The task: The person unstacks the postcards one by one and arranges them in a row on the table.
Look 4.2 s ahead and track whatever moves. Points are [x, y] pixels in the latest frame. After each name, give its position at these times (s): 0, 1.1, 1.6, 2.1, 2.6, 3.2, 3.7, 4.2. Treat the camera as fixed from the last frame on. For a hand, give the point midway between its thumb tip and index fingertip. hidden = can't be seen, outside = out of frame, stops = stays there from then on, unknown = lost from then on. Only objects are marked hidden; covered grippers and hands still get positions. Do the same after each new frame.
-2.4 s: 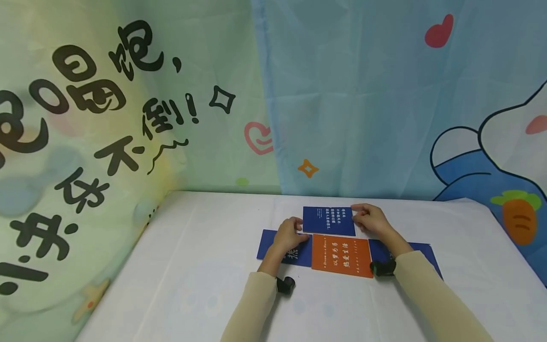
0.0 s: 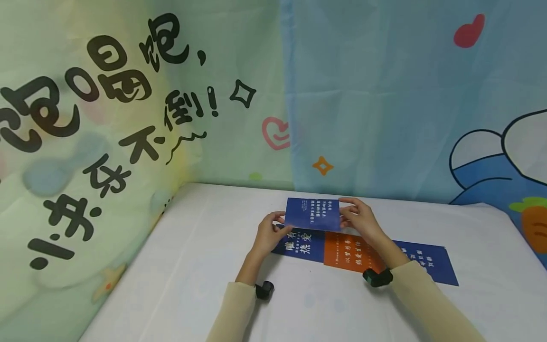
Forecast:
blue postcard with lines of white text: [313, 214] [288, 220] [279, 221] [268, 223] [259, 224] [251, 226] [248, 227] [251, 231]
left hand: [299, 218] [275, 222] [266, 223] [256, 224] [246, 225] [239, 227] [237, 230] [238, 233]
right hand: [348, 203] [325, 209] [315, 211] [305, 212] [295, 212] [288, 213] [284, 216] [286, 218]

